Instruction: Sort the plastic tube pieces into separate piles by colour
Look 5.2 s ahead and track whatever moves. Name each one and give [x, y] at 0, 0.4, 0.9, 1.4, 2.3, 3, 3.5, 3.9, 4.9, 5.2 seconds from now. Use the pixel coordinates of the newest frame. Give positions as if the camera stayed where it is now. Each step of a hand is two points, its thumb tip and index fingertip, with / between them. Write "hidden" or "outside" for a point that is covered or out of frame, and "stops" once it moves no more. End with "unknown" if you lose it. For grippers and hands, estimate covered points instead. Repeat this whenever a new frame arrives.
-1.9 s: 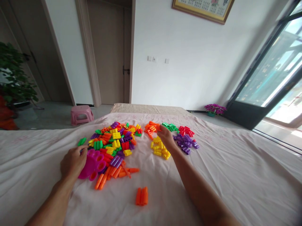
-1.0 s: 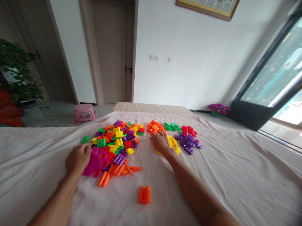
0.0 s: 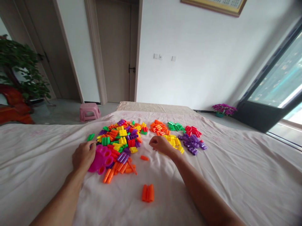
pink paw-shaped plate: [101, 159] [99, 160] [71, 153] [46, 165] [49, 165] stops
red tube block: hidden hidden [114, 155] [114, 155] [115, 158] [114, 152] [123, 150] [125, 152] [123, 153] [128, 154]
yellow tube block: hidden hidden hidden hidden hidden [121, 148] [129, 145] [133, 147] [131, 148] [135, 149]
green tube block: hidden hidden hidden hidden hidden hidden [132, 151] [134, 155] [137, 155] [138, 156]
left hand: [95, 143]/[96, 144] [90, 142]/[91, 146] [51, 142]/[55, 148] [67, 140]/[64, 138] [115, 158]/[117, 158] [113, 155]/[114, 149] [125, 154]/[123, 147] [128, 155]/[126, 149] [126, 155]/[124, 149] [129, 157]/[128, 150]
right hand: [152, 147]/[150, 148] [146, 156]/[145, 155] [152, 141]/[148, 137] [142, 151]/[137, 150] [141, 150]/[137, 150] [141, 151]/[137, 150] [138, 148]/[136, 142] [134, 151]/[132, 150] [138, 148]/[135, 146] [136, 151]/[135, 148]

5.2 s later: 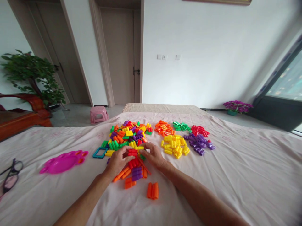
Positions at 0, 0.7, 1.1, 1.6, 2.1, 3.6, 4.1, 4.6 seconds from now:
red tube block: [133, 153] [128, 149] [134, 153] [186, 124] hidden hidden hidden hidden
left hand: [133, 156]/[133, 150] [127, 151]/[126, 143] [132, 155]/[130, 144] [106, 146]/[105, 141] [105, 147]/[105, 145] stops
right hand: [140, 150]/[139, 148] [164, 135]/[162, 135] [136, 157]/[134, 151] [186, 124]/[186, 123] [200, 128]/[199, 124] unknown

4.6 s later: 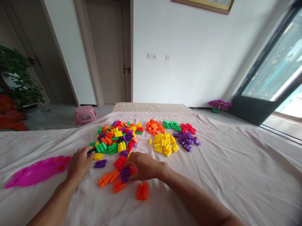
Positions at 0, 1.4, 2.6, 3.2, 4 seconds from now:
purple triple tube block: [125, 175] [188, 148] [142, 150] hidden hidden
orange tube block: [119, 186] [183, 145] [124, 153] [119, 149] [151, 134]
left hand: [93, 151]/[93, 148] [94, 151]/[93, 148] [124, 156]/[124, 152] [117, 150]/[117, 149] [106, 148]/[107, 146]
right hand: [128, 183]/[124, 170] [184, 142]/[185, 139] [140, 155]/[137, 148] [181, 133]/[178, 133] [150, 136]/[149, 136]

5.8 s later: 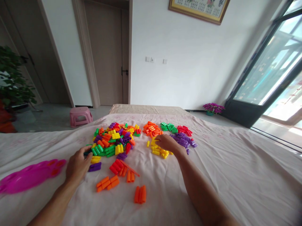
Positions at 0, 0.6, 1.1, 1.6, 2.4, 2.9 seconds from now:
yellow double tube block: [119, 149] [119, 149] [119, 150] [131, 152] hidden hidden
small purple tube block: [122, 157] [122, 157] [122, 157] [122, 157] [122, 157] [127, 163]
right hand: [158, 142]/[157, 145] [139, 152]/[133, 147] [120, 157]/[117, 148] [131, 158]/[130, 147] [145, 150]/[140, 145] [127, 164]/[122, 161]

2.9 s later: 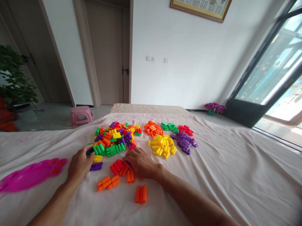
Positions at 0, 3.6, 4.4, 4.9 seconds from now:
orange double tube block: [131, 176] [137, 171] [152, 134] hidden
right hand: [127, 164]/[123, 160] [139, 186]/[132, 172] [149, 142]/[152, 129] [149, 145]/[144, 141]

